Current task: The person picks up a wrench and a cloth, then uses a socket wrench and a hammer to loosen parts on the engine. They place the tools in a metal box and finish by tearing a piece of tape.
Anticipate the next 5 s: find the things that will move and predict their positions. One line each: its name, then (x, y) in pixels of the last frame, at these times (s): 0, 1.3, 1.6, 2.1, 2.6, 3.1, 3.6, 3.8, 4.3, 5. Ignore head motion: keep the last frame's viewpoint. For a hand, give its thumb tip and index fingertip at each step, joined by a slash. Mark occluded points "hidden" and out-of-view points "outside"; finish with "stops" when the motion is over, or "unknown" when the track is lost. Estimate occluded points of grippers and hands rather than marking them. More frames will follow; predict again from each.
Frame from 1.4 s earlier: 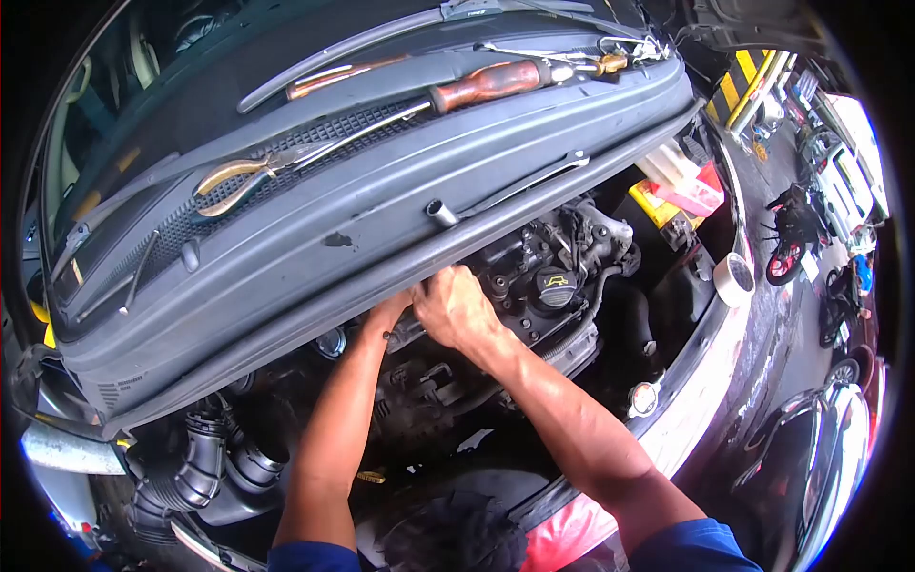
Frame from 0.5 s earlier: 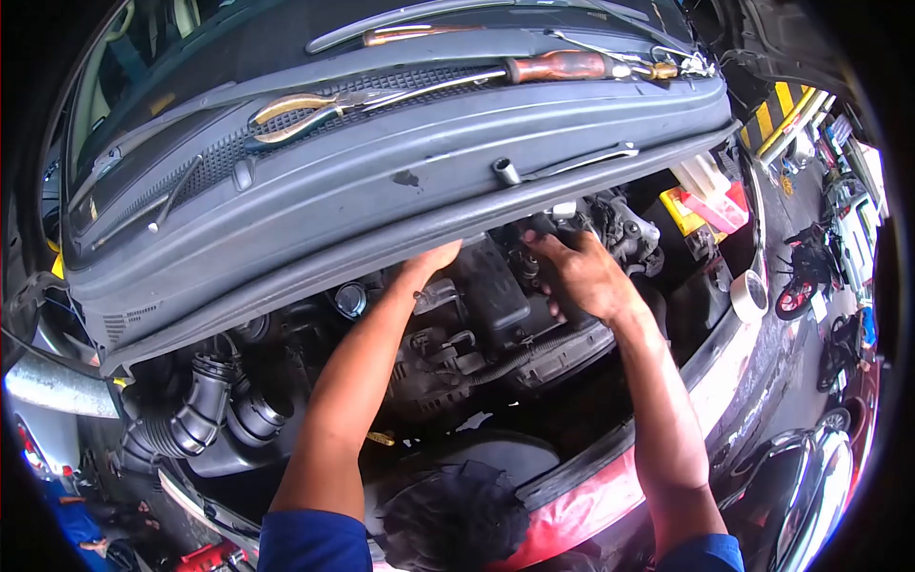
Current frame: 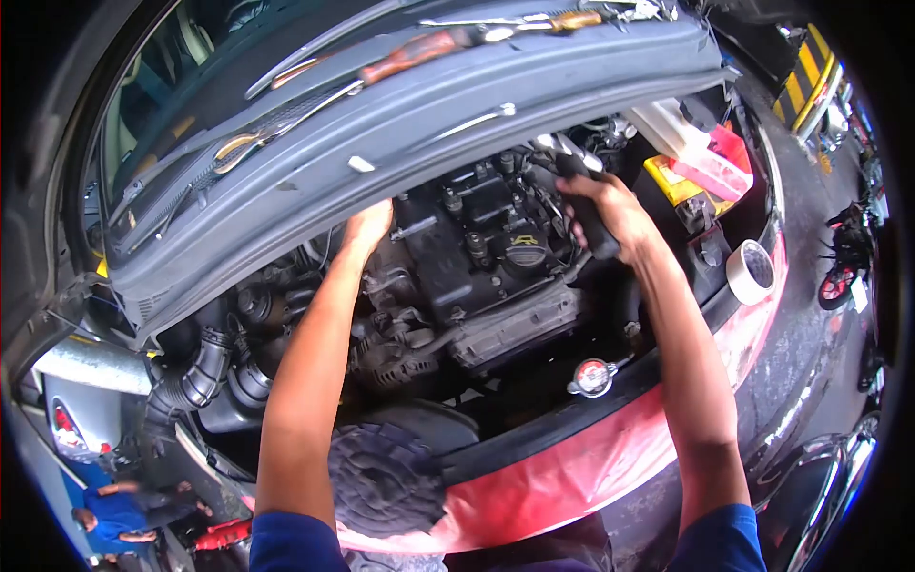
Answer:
black cordless ratchet wrench: (583, 200) (593, 146) (595, 142) (572, 129) (554, 140) (567, 141) (550, 152) (567, 139) (556, 153) (565, 152)
chrome socket: hidden (509, 154) (499, 168) (491, 165) stops
left hand: (388, 178)/(387, 174) (519, 163)/(503, 143) (510, 180)/(494, 158) (499, 179)/(489, 164) (502, 176)/(499, 181) (501, 176)/(496, 182) (499, 174)/(494, 182) (498, 174)/(494, 179) (498, 176)/(496, 182) (498, 178)/(482, 182)
right hand: (562, 183)/(563, 192) (596, 157)/(593, 165) (599, 155)/(601, 160) (569, 138)/(562, 150) (556, 142)/(545, 160) (569, 138)/(555, 156) (549, 150)/(542, 166) (569, 138)/(556, 154) (559, 144)/(550, 162) (578, 129)/(555, 140)

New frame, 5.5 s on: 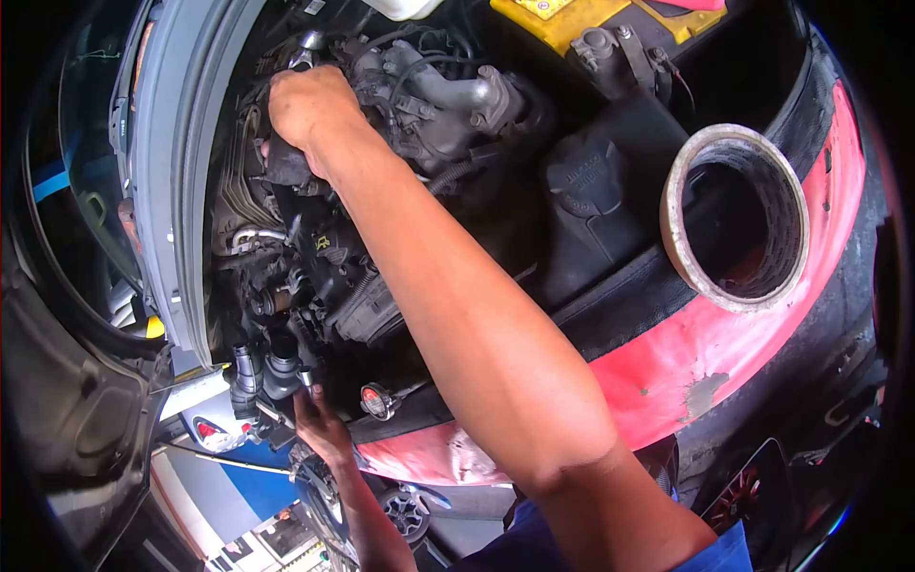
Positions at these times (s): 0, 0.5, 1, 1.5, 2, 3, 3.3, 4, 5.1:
black cordless ratchet wrench: (290, 114) (302, 105) (301, 106) (334, 126) (390, 380) (485, 381) (479, 399) (452, 419) (265, 440)
chrome socket: (307, 380) (309, 388) (309, 390) (306, 394) (234, 403) hidden hidden hidden hidden
left hand: (315, 386)/(313, 389) (318, 394)/(314, 392) (316, 392)/(315, 392) (312, 403)/(309, 402) (241, 412)/(234, 405) (141, 323)/(138, 308) (147, 320)/(142, 307) (148, 319)/(144, 305) (294, 438)/(286, 427)
right hand: (278, 121)/(279, 113) (292, 97)/(300, 90) (287, 73)/(282, 72) (302, 97)/(302, 117) (359, 348)/(344, 346) (490, 365)/(466, 360) (473, 379)/(471, 391) (431, 420)/(441, 384) (276, 451)/(253, 427)

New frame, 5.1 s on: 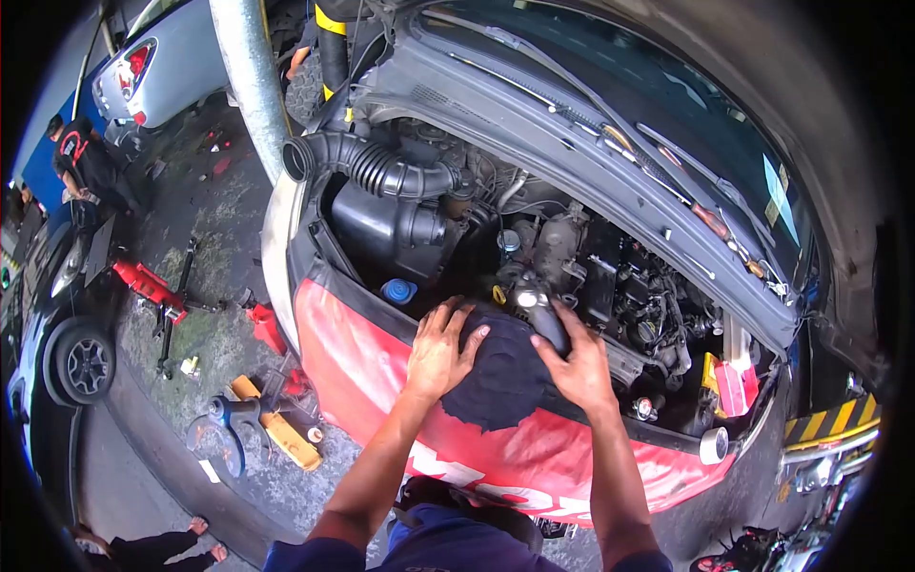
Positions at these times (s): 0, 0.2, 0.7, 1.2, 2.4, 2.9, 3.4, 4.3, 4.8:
black cordless ratchet wrench: (545, 320) (510, 303) (611, 405) outside hidden hidden hidden hidden hidden
roll of white masking tape: (713, 445) (713, 445) (713, 445) (713, 445) (713, 445) (710, 453) (681, 477) (639, 501) (636, 501)
left hand: (486, 331)/(470, 305) (482, 326)/(460, 300) (482, 325)/(472, 312) (638, 440)/(636, 414) (675, 465)/(684, 443) (681, 467)/(691, 449) (685, 494)/(696, 486) (643, 532)/(646, 524) (640, 528)/(649, 518)
right hand: (537, 339)/(557, 300) (509, 328)/(521, 286) (598, 425)/(630, 392) (621, 571)/(618, 571) (694, 531)/(697, 528) (718, 479)/(722, 470) (676, 508)/(684, 498) (641, 536)/(647, 525) (637, 535)/(645, 522)

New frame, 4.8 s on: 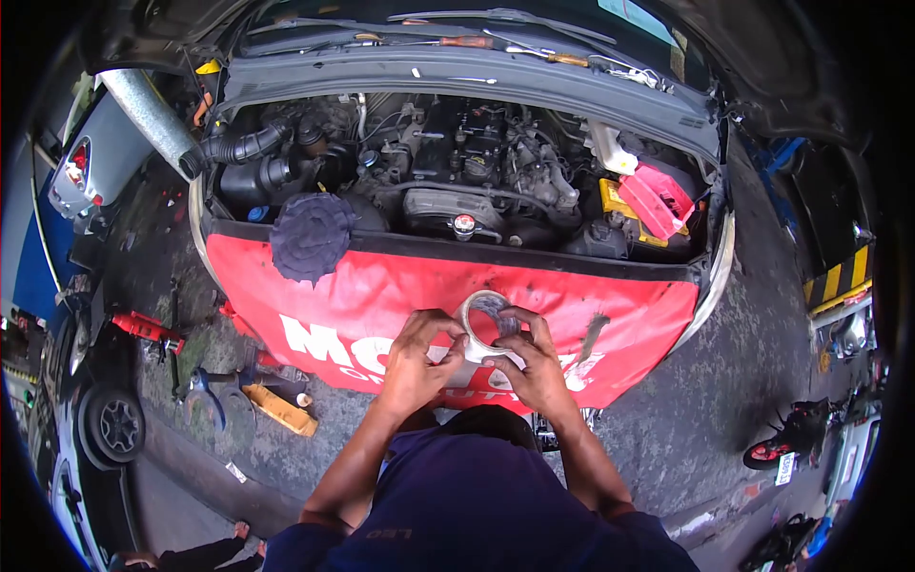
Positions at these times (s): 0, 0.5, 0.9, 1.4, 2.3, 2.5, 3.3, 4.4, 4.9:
roll of white masking tape: (486, 326) (477, 322) (472, 320) (477, 319) (470, 342) (468, 340) (469, 333) (374, 363) (386, 366)
left hand: (463, 343)/(460, 324) (445, 339)/(446, 326) (444, 333)/(443, 316) (443, 351)/(442, 338) (438, 328)/(435, 320) (435, 328)/(430, 320) (432, 322)/(427, 317) (322, 386)/(319, 380) (334, 390)/(331, 380)
right hand: (488, 365)/(495, 347) (480, 362)/(487, 345) (474, 356)/(483, 339) (478, 361)/(487, 341) (468, 357)/(482, 340) (463, 356)/(474, 334) (464, 350)/(476, 323) (365, 382)/(357, 353) (373, 369)/(386, 361)

